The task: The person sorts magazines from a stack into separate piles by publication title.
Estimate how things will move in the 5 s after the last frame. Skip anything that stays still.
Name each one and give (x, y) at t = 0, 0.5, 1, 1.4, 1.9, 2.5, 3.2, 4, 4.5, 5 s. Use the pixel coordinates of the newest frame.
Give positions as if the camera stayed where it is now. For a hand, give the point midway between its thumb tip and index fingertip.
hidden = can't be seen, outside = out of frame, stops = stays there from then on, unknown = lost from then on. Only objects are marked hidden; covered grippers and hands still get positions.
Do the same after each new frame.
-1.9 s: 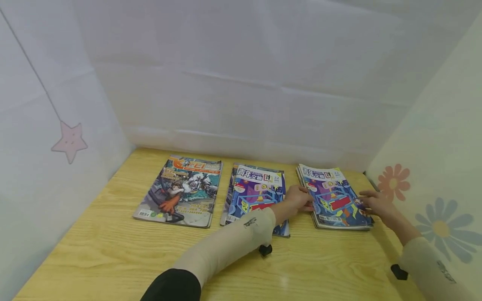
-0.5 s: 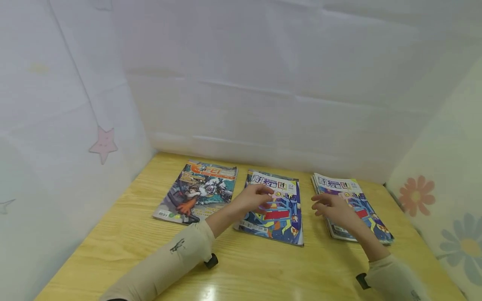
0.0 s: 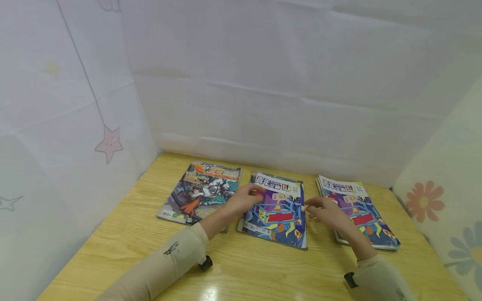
purple illustrated magazine: (276, 210) (276, 210) (275, 209) (279, 207) (278, 203) (283, 196) (287, 193) (322, 184) (349, 194) (357, 204)
left hand: (258, 194) (249, 189) (249, 190) (255, 195) (254, 197) (255, 189) (258, 189) (291, 186) (321, 195) (324, 200)
right hand: (300, 207) (299, 209) (299, 210) (299, 209) (300, 208) (305, 200) (312, 193) (338, 187) (364, 194) (372, 203)

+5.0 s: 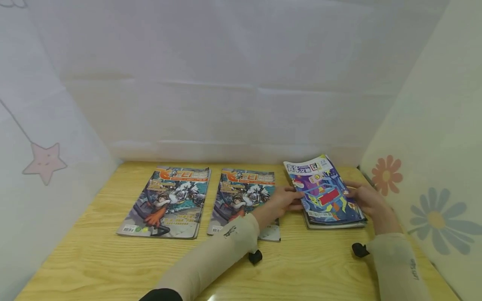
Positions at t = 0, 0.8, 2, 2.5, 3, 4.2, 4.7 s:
comic magazine with orange title: (244, 200) (244, 200) (244, 200) (244, 200) (236, 210) (227, 191) (210, 196)
left hand: (293, 191) (286, 190) (240, 196) (220, 193) (214, 193) (204, 187) (183, 180)
right hand: (337, 187) (343, 179) (281, 186) (274, 198) (271, 202) (266, 188) (253, 189)

